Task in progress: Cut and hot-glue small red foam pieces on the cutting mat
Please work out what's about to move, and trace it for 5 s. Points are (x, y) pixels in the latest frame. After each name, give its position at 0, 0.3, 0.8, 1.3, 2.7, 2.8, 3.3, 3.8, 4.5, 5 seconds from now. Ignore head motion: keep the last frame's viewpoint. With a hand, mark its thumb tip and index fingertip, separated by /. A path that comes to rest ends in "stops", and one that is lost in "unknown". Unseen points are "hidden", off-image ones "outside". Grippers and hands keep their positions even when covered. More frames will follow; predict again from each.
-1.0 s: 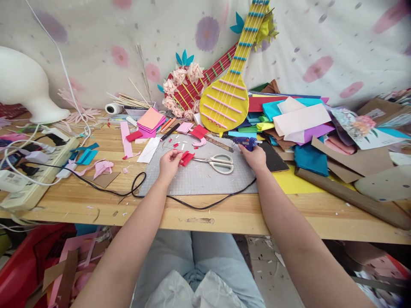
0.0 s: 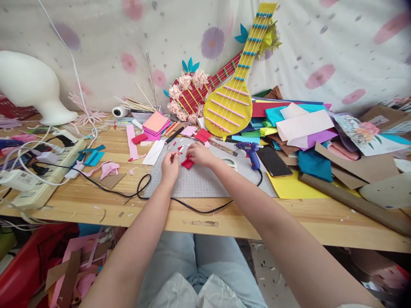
small red and white foam piece: (173, 156) (179, 153) (199, 162) (198, 161) (199, 160) (199, 160) (199, 161) (199, 165) (199, 165) (196, 160)
red foam square: (187, 163) (200, 165) (207, 169) (207, 170) (207, 170) (207, 170) (208, 171) (209, 174) (209, 174) (200, 150)
left hand: (178, 154)/(180, 154) (185, 154)/(183, 152) (195, 165)/(195, 161) (194, 164)/(196, 162) (192, 163)/(197, 161) (192, 162)/(197, 161) (194, 163)/(199, 162) (201, 164)/(198, 162) (202, 168)/(199, 164) (196, 155)/(185, 154)
right hand: (191, 157)/(186, 158) (204, 158)/(200, 156) (204, 160)/(204, 162) (205, 160)/(203, 163) (205, 159)/(203, 162) (204, 159)/(203, 162) (202, 160)/(204, 161) (201, 164)/(201, 165) (201, 166)/(201, 163) (202, 153)/(204, 148)

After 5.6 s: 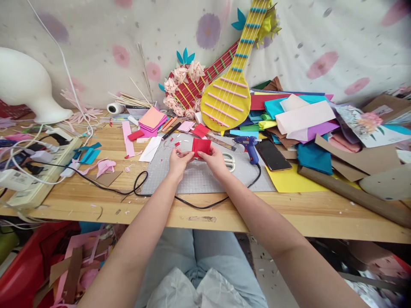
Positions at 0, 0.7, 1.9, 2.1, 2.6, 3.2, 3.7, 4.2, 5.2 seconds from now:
white-handled scissors: (228, 161) (228, 161) (228, 161) (228, 161) (228, 161) (228, 161) (215, 161) (221, 154) (220, 154)
red foam square: (202, 147) (202, 146) (198, 148) (197, 147) (199, 146) (187, 146) (184, 146) (187, 147) (192, 152)
left hand: (195, 152)/(181, 151) (194, 151)/(180, 150) (194, 154)/(182, 154) (193, 154)/(182, 154) (195, 152)/(186, 151) (186, 150)/(183, 151) (181, 151)/(179, 151) (183, 152)/(180, 153) (187, 157)/(183, 156)
right hand: (197, 152)/(199, 147) (197, 151)/(199, 146) (192, 158)/(194, 146) (192, 157)/(195, 147) (194, 157)/(202, 149) (210, 154)/(214, 150) (224, 165)/(223, 162) (217, 161)/(221, 158) (216, 161)/(222, 162)

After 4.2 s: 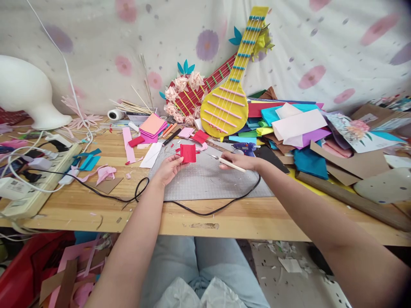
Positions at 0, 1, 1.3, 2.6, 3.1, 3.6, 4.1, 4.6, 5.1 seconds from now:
red foam square: (188, 153) (193, 158) (194, 160) (193, 161) (197, 164) stops
left hand: (185, 159)/(181, 159) (188, 163)/(185, 162) (189, 164)/(187, 163) (190, 161)/(187, 162) (195, 162)/(192, 163) (194, 161)/(194, 161) (189, 159)/(193, 161) stops
right hand: (218, 167)/(221, 164) (218, 167)/(223, 168) (215, 169)/(219, 172) (220, 166)/(219, 158) (191, 160)/(193, 152) (195, 160)/(199, 154) (197, 160)/(192, 161) (199, 162)/(194, 154) (200, 163)/(193, 161)

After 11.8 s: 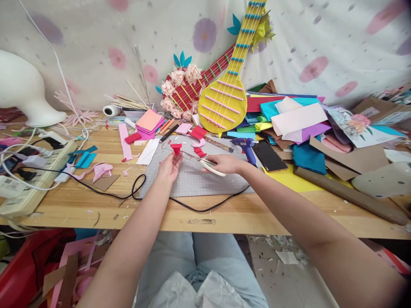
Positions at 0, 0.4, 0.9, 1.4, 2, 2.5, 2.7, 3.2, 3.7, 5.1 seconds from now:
blue hot glue gun: (245, 145) (245, 145) (245, 145) (245, 145) (245, 145) (246, 146) (247, 141) (213, 150) (211, 154) (210, 154)
white-handled scissors: (204, 163) (197, 162) (196, 163) (197, 163) (213, 158) (216, 164) stops
small red and white foam piece: (177, 153) (178, 155) (178, 154) (178, 155) (186, 158) (186, 160) (186, 160) (187, 162) stops
left hand: (175, 153)/(175, 151) (176, 153)/(175, 152) (177, 153)/(177, 151) (176, 153)/(176, 152) (186, 154)/(184, 155) (187, 156)/(185, 158) (187, 157)/(185, 158) (188, 159)/(186, 160) stops
right hand: (201, 171)/(205, 167) (192, 167)/(202, 170) (189, 167)/(202, 170) (190, 167)/(202, 172) (217, 162)/(219, 156) (242, 150)/(247, 149) (241, 144)/(244, 148) (210, 155)/(210, 154) (207, 158)/(208, 158) (207, 158)/(210, 160)

